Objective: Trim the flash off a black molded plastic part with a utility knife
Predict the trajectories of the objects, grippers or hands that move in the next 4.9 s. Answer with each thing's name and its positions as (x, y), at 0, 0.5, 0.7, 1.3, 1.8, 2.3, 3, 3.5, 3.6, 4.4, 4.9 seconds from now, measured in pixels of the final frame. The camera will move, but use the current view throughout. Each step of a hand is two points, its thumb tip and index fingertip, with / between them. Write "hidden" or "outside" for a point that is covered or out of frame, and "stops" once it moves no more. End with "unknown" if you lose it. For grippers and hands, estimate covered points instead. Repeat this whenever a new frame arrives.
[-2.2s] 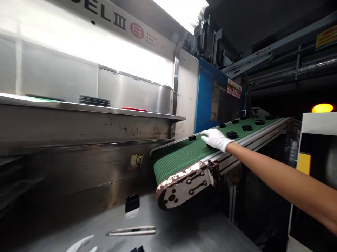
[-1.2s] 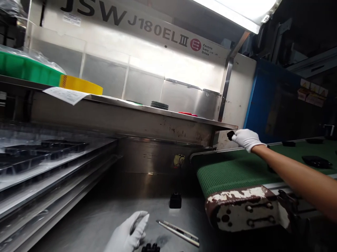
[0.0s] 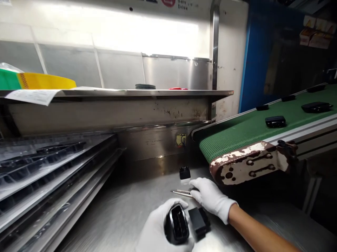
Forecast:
black molded plastic housing: (177, 224) (185, 235) (186, 234) (184, 232) (181, 230) (178, 229) (181, 226) (183, 230) stops
slim utility knife: (189, 194) (198, 204) (199, 201) (208, 230) (204, 214) (198, 211) (215, 185) (214, 191) (213, 192) (224, 183) (225, 200)
left hand: (195, 236)/(190, 213) outside/(195, 226) outside/(197, 233) (194, 245)/(192, 230) (190, 246)/(193, 223) (191, 246)/(191, 220) (193, 238)/(192, 221) (199, 233)/(194, 229) (199, 232)/(192, 230) (194, 232)/(191, 229) (196, 229)/(193, 228)
right hand: (193, 192)/(190, 192) (201, 199)/(200, 200) (200, 209)/(202, 206) (196, 205)/(198, 206) (204, 214)/(207, 219) (189, 198)/(191, 204) (210, 179)/(205, 184) (195, 197)/(194, 199) (194, 198)/(193, 201) (204, 186)/(197, 183) (199, 193)/(194, 184)

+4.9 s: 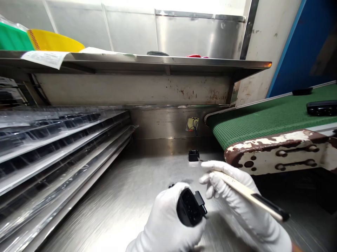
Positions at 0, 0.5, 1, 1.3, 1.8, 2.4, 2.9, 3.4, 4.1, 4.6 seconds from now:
black molded plastic housing: (189, 208) (190, 210) (191, 212) (192, 214) (192, 214) (192, 214) (194, 218) (191, 214) (188, 212) (187, 212)
slim utility knife: (242, 190) (233, 180) (229, 180) (228, 179) (229, 177) (229, 177) (230, 176) (235, 189) (209, 177) (209, 182)
left hand: (202, 210)/(199, 208) (198, 215)/(199, 211) (202, 217)/(208, 217) (201, 222)/(207, 220) (198, 228)/(202, 228) (201, 224)/(207, 221) (206, 228)/(206, 233) (205, 228)/(202, 220) (204, 217)/(195, 210) (205, 221)/(197, 218)
right hand: (211, 177)/(205, 166) (205, 185)/(202, 189) (201, 183)/(199, 191) (202, 183)/(200, 194) (206, 181)/(207, 192) (204, 182)/(202, 192) (204, 183)/(204, 193) (213, 177)/(207, 159) (202, 177)/(196, 175) (201, 179)/(197, 177)

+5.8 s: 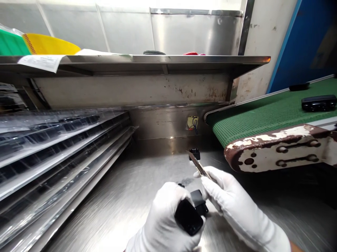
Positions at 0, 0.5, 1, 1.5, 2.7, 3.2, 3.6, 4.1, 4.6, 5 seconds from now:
black molded plastic housing: (189, 218) (165, 181) (175, 193) (173, 188) (177, 198) (176, 195) (176, 193) (175, 194) stops
slim utility knife: (205, 176) (206, 173) (201, 195) (206, 188) (211, 203) (208, 204) (208, 205) (208, 199) (209, 202) (207, 203)
left hand: (200, 224)/(196, 232) (174, 178)/(168, 178) (191, 196)/(182, 189) (187, 192)/(177, 189) (191, 209)/(187, 197) (188, 199)/(184, 187) (184, 195)/(182, 189) (194, 202)/(184, 189) (188, 203)/(184, 194) (188, 203)/(183, 188)
right hand: (201, 178)/(196, 179) (205, 171)/(198, 180) (192, 195)/(189, 201) (196, 195)/(199, 209) (189, 201)/(192, 202) (186, 200)/(189, 206) (190, 199)/(190, 203) (190, 198)/(191, 196) (191, 199)/(194, 205) (192, 200)/(191, 203)

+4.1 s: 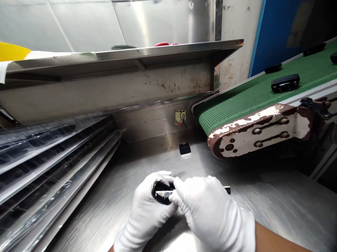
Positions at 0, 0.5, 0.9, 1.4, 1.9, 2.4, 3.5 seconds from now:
black molded plastic housing: (162, 193) (163, 195) (162, 194) (161, 191) (163, 203) (171, 209) (186, 249)
slim utility knife: (192, 192) (193, 194) (193, 195) (192, 190) (198, 174) hidden (204, 188)
left hand: (181, 196)/(171, 185) (177, 198)/(172, 191) (178, 197)/(171, 185) (179, 197)/(169, 185) (182, 206)/(174, 198) (170, 200)/(184, 202) (149, 173)/(141, 155)
right hand: (175, 194)/(177, 191) (177, 195)/(180, 199) (179, 195)/(178, 198) (174, 194)/(176, 199) (193, 169)/(189, 164) (180, 211)/(164, 180) outside/(178, 250)

